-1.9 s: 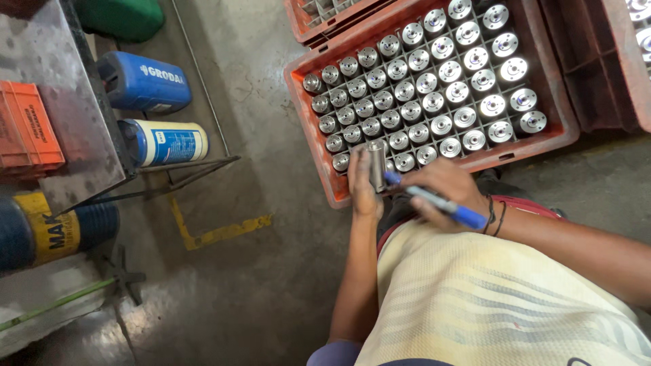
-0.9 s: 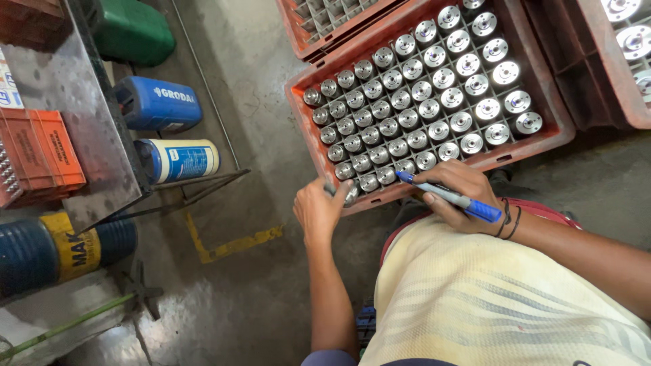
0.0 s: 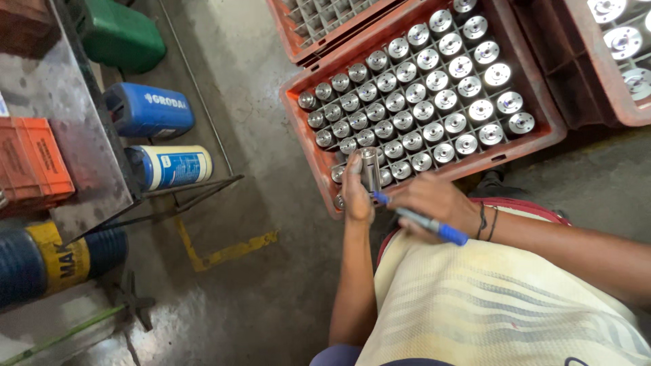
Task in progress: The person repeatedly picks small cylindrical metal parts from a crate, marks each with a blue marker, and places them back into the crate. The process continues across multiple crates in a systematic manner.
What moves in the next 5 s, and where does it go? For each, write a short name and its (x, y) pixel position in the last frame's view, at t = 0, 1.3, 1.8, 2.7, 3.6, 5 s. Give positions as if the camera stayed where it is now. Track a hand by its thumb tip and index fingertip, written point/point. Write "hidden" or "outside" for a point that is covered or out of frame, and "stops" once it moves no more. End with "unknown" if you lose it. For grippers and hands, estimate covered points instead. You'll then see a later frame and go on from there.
blue and grey marker: (421, 220) (441, 184) (436, 199) (468, 176) (430, 208) (459, 181)
small metal cylinder: hidden hidden hidden (330, 156) (364, 166) hidden
left hand: (356, 160)/(368, 151) (352, 152)/(334, 143) (373, 148)/(361, 138) (340, 164)/(327, 142) (360, 151)/(360, 145) (354, 148)/(341, 134)
right hand: (400, 219)/(392, 203) (419, 182)/(412, 170) (415, 196)/(407, 181) (444, 169)/(437, 155) (409, 208)/(402, 193) (436, 176)/(431, 161)

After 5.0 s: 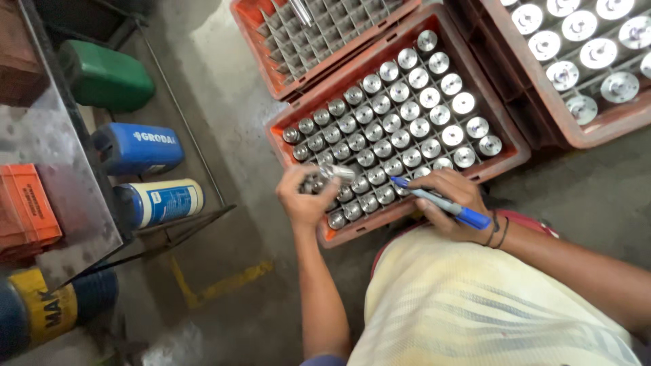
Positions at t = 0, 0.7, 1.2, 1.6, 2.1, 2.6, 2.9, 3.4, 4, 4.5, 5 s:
blue and grey marker: (440, 202) (428, 214) (439, 205) (423, 226) (434, 217) (446, 203) (452, 206) (442, 218) (463, 203) (452, 217) (460, 210)
small metal cylinder: (332, 176) (367, 186) hidden hidden hidden hidden hidden hidden hidden hidden hidden
small metal cylinder: hidden hidden hidden (356, 168) (375, 179) hidden hidden hidden hidden hidden hidden
small metal cylinder: hidden hidden hidden hidden hidden hidden (361, 151) (387, 175) hidden hidden hidden
small metal cylinder: hidden hidden hidden hidden hidden hidden hidden hidden hidden (386, 150) (401, 165)
left hand: (339, 176)/(326, 164) (362, 175)/(363, 166) (375, 167)/(352, 157) (342, 157)/(358, 151) (376, 166)/(373, 159) (381, 158)/(362, 151) (366, 155)/(355, 140) (388, 160)/(386, 154) (392, 150)/(373, 136) (376, 131)/(397, 132) (403, 149)/(399, 146)
right hand: (418, 198)/(412, 184) (406, 214)/(398, 200) (418, 201)/(411, 187) (407, 224)/(398, 209) (412, 216)/(407, 201) (425, 200)/(419, 184) (429, 201)/(423, 185) (422, 216)/(416, 203) (441, 198)/(437, 183) (434, 215)/(428, 197) (438, 206)/(433, 189)

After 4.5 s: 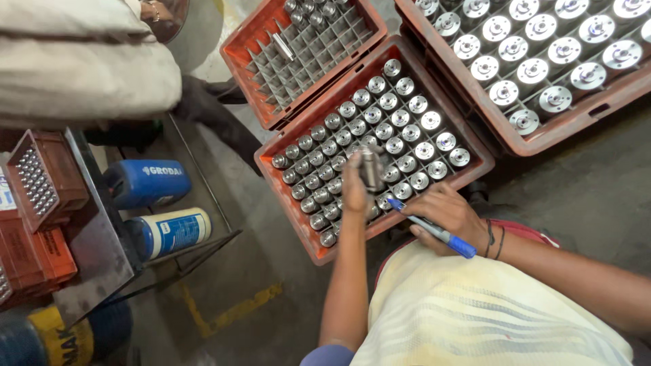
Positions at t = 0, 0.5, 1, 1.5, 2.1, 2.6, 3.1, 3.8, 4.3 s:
blue and grey marker: (432, 228) (439, 220) (455, 204) (461, 209) (458, 206) (463, 198) (461, 195) (444, 220) (454, 195)
small metal cylinder: (370, 169) (386, 181) hidden hidden hidden hidden hidden hidden hidden
small metal cylinder: hidden hidden hidden (384, 145) (397, 173) (382, 154) hidden hidden hidden
small metal cylinder: hidden hidden hidden hidden hidden hidden hidden (394, 168) (381, 144)
left hand: (358, 151)/(379, 151) (386, 167)/(383, 164) (397, 157)/(383, 146) (381, 149)/(385, 135) (400, 159)/(397, 152) (392, 151)/(378, 142) (401, 134)/(380, 126) (377, 149)/(394, 148) (388, 142)/(377, 143)
right hand: (416, 227)/(408, 211) (419, 218)/(412, 203) (435, 199)/(430, 185) (440, 202)/(435, 190) (436, 200)/(430, 186) (440, 193)/(437, 180) (439, 192)/(434, 178) (425, 218)/(418, 205) (434, 193)/(428, 180)

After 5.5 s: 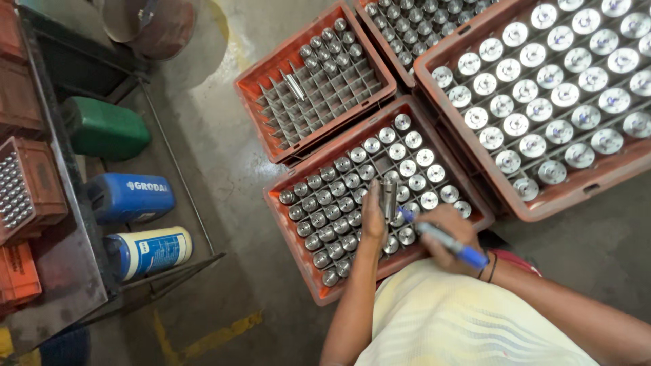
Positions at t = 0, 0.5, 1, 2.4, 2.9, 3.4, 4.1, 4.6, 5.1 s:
blue and grey marker: (445, 239) (454, 226) (452, 211) (450, 209) (455, 202) (437, 222) (440, 210) (430, 226) (428, 232)
small metal cylinder: (389, 198) (376, 171) hidden hidden hidden hidden hidden hidden hidden
small metal cylinder: (357, 155) (357, 155) hidden hidden (345, 161) (381, 184) (357, 156) stops
small metal cylinder: (343, 164) (343, 164) (343, 164) (343, 164) (343, 164) (343, 164) (342, 165) (338, 176) (376, 195)
left hand: (376, 178)/(390, 177) (387, 176)/(372, 167) (382, 150)/(363, 144) (384, 166)/(357, 149) (356, 159)/(340, 150) (365, 172)/(374, 166) (361, 174)/(336, 161) (326, 176)/(332, 165) (378, 180)/(372, 173)
right hand: (423, 235)/(418, 221) (435, 220)/(431, 206) (433, 210)/(427, 197) (429, 206)/(426, 195) (433, 199)/(429, 188) (418, 220)/(410, 212) (422, 209)/(416, 198) (412, 224)/(405, 212) (412, 233)/(403, 221)

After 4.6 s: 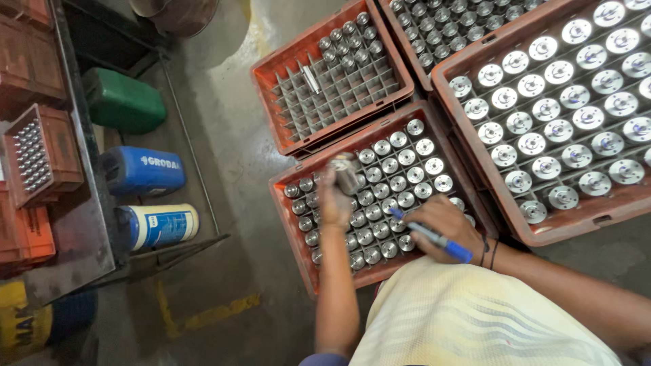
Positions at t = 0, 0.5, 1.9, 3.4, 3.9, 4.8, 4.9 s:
blue and grey marker: (431, 236) (429, 241) (426, 243) (433, 237) (442, 223) (431, 242) (448, 229)
small metal cylinder: (345, 175) (381, 197) (350, 164) stops
small metal cylinder: hidden hidden hidden (383, 194) (366, 174) hidden hidden
left hand: (332, 173)/(340, 162) (385, 182)/(380, 174) (378, 187)/(377, 180) (387, 180)/(386, 175) (368, 181)/(354, 165) (369, 183)/(383, 176) (377, 190)/(385, 180)
right hand: (413, 231)/(408, 219) (412, 240)/(405, 227) (410, 242)/(403, 229) (414, 235)/(409, 223) (423, 220)/(419, 208) (413, 237)/(407, 228) (428, 225)/(421, 211)

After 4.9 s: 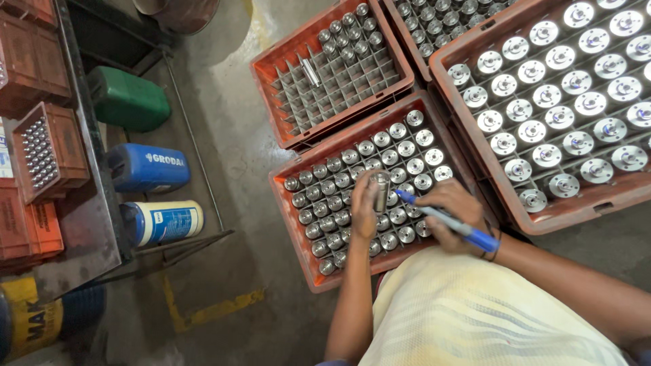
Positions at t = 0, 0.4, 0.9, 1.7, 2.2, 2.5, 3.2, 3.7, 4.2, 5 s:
blue and grey marker: (448, 221) (455, 224) (437, 237) (443, 222) (424, 231) (425, 236) (432, 226) (412, 231) (414, 244) (418, 235)
small metal cylinder: (379, 191) (379, 195) (381, 196) (364, 191) hidden hidden hidden hidden hidden hidden
small metal cylinder: hidden hidden hidden hidden (374, 197) (375, 203) (350, 197) hidden hidden hidden
left hand: (377, 183)/(385, 173) (387, 204)/(381, 182) (366, 180)/(386, 176) (378, 198)/(358, 187) (363, 180)/(375, 174) (371, 188)/(372, 181) (362, 202)/(342, 193) (347, 187)/(369, 184) (357, 195)/(361, 185) (322, 187)/(322, 170)
right hand: (428, 217)/(421, 203) (434, 219)/(430, 204) (412, 233)/(406, 225) (422, 218)/(417, 207) (405, 228)/(400, 218) (408, 234)/(401, 224) (412, 225)/(407, 212) (394, 232)/(388, 220) (397, 244)/(389, 233) (401, 232)/(394, 220)

